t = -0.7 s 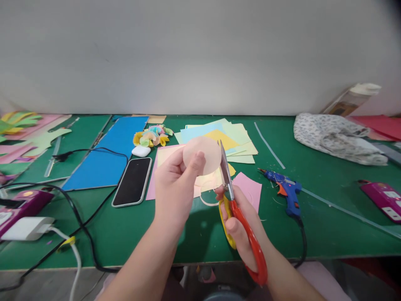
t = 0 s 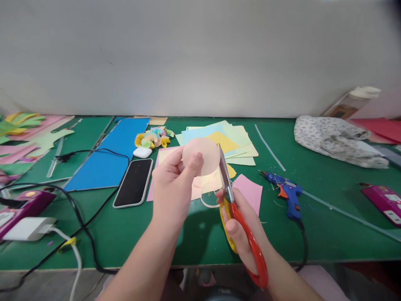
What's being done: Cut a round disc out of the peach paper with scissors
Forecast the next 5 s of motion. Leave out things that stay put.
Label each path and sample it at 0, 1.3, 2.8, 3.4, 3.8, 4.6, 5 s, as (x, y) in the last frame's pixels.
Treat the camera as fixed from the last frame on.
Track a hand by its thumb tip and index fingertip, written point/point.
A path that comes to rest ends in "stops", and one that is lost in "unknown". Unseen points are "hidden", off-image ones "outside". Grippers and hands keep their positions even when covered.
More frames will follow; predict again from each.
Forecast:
peach paper disc: (201, 156) (196, 156) (239, 183) (236, 183) (214, 164) stops
scissors with red and yellow handles: (232, 205) hidden (280, 182) (282, 182) (244, 197) (238, 203) (238, 204)
left hand: (203, 148)/(201, 148) (196, 146)/(191, 143) (248, 185)/(233, 159) (248, 180)/(233, 159) (227, 158)/(218, 157) stops

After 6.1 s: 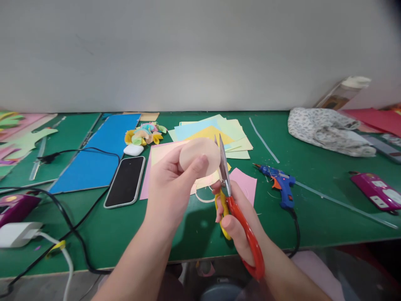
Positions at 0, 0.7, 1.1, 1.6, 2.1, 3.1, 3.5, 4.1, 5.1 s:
peach paper disc: (200, 158) (196, 156) (193, 155) (192, 156) (191, 156) (203, 158) (204, 159) (202, 158) (195, 156)
left hand: (210, 152)/(205, 148) (205, 151)/(201, 146) (203, 149)/(196, 140) (202, 149)/(195, 141) (200, 151)/(196, 147) (212, 150)/(209, 152) (214, 150)/(209, 151) (213, 150)/(207, 150) (206, 151)/(201, 143)
right hand: (219, 214)/(210, 190) (218, 214)/(209, 193) (218, 214)/(210, 196) (217, 215)/(210, 198) (222, 210)/(212, 192) (229, 233)/(208, 184) (227, 223)/(209, 185) (224, 214)/(209, 187) (219, 215)/(210, 193)

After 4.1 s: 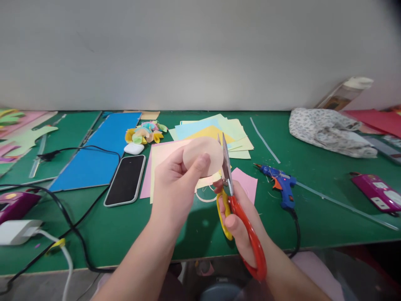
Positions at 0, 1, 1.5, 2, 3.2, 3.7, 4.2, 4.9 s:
peach paper disc: (203, 157) (196, 155) (194, 154) (192, 153) (232, 182) (233, 180) (223, 167) (207, 157)
scissors with red and yellow handles: (231, 198) (229, 199) (229, 199) (229, 200) (271, 176) hidden hidden (231, 201)
left hand: (214, 149)/(209, 149) (207, 150)/(202, 142) (202, 148)/(196, 138) (200, 147)/(193, 137) (206, 154)/(206, 153) (241, 178)/(229, 189) (230, 161)/(223, 175) (211, 150)/(208, 154)
right hand: (225, 214)/(209, 186) (221, 215)/(210, 193) (220, 214)/(211, 196) (220, 218)/(210, 195) (240, 180)/(251, 161) unknown

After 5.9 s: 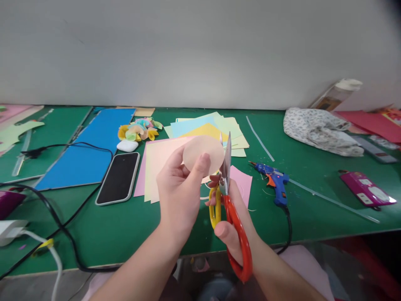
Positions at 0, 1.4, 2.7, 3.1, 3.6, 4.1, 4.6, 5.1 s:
peach paper disc: (204, 156) (202, 155) (195, 151) (193, 150) (190, 150) (188, 149) (185, 148) (183, 147)
left hand: (210, 150)/(202, 146) (210, 148)/(202, 143) (200, 144)/(190, 135) (199, 142)/(187, 133) (196, 142)/(184, 130) (193, 140)/(181, 129) (189, 139)/(176, 126) (187, 138)/(174, 126)
right hand: (215, 231)/(207, 182) (217, 214)/(205, 186) (217, 214)/(204, 190) (216, 216)/(204, 191) stops

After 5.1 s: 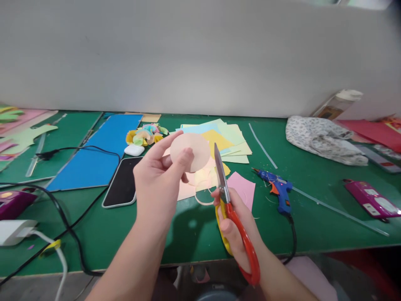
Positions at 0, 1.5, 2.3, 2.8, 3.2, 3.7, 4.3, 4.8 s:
peach paper disc: (190, 153) (212, 160) stops
scissors with red and yellow handles: (227, 205) (235, 200) stops
left hand: (195, 145)/(183, 134) (225, 160)/(213, 155) stops
right hand: (221, 220)/(209, 199) (227, 229)/(213, 180) (228, 218)/(213, 181) (229, 230)/(211, 180) (230, 225)/(212, 181) (229, 219)/(212, 181) (232, 237)/(213, 181) (234, 225)/(214, 184)

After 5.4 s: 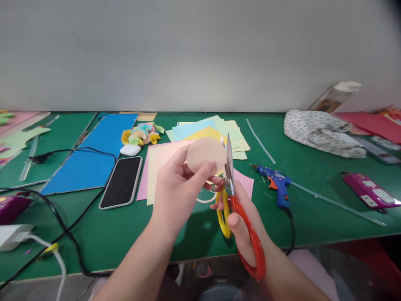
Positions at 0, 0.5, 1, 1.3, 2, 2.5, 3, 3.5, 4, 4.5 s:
peach paper disc: (207, 157) (205, 157) (205, 157) (204, 157) (200, 157) stops
left hand: (219, 157)/(211, 151) (218, 158)/(209, 153) (218, 159)/(211, 151) (217, 161)/(210, 153) (216, 158)/(206, 157) (217, 158)/(209, 155) (217, 158)/(210, 155) (218, 159)/(209, 157) (216, 157)/(206, 154) (214, 157)/(205, 151)
right hand: (226, 217)/(209, 182) (226, 229)/(211, 181) (227, 219)/(210, 184) (227, 216)/(211, 186) (226, 240)/(208, 189) (221, 228)/(208, 189) (221, 218)/(208, 185) (220, 214)/(209, 187) (221, 213)/(208, 188) (219, 211)/(209, 187)

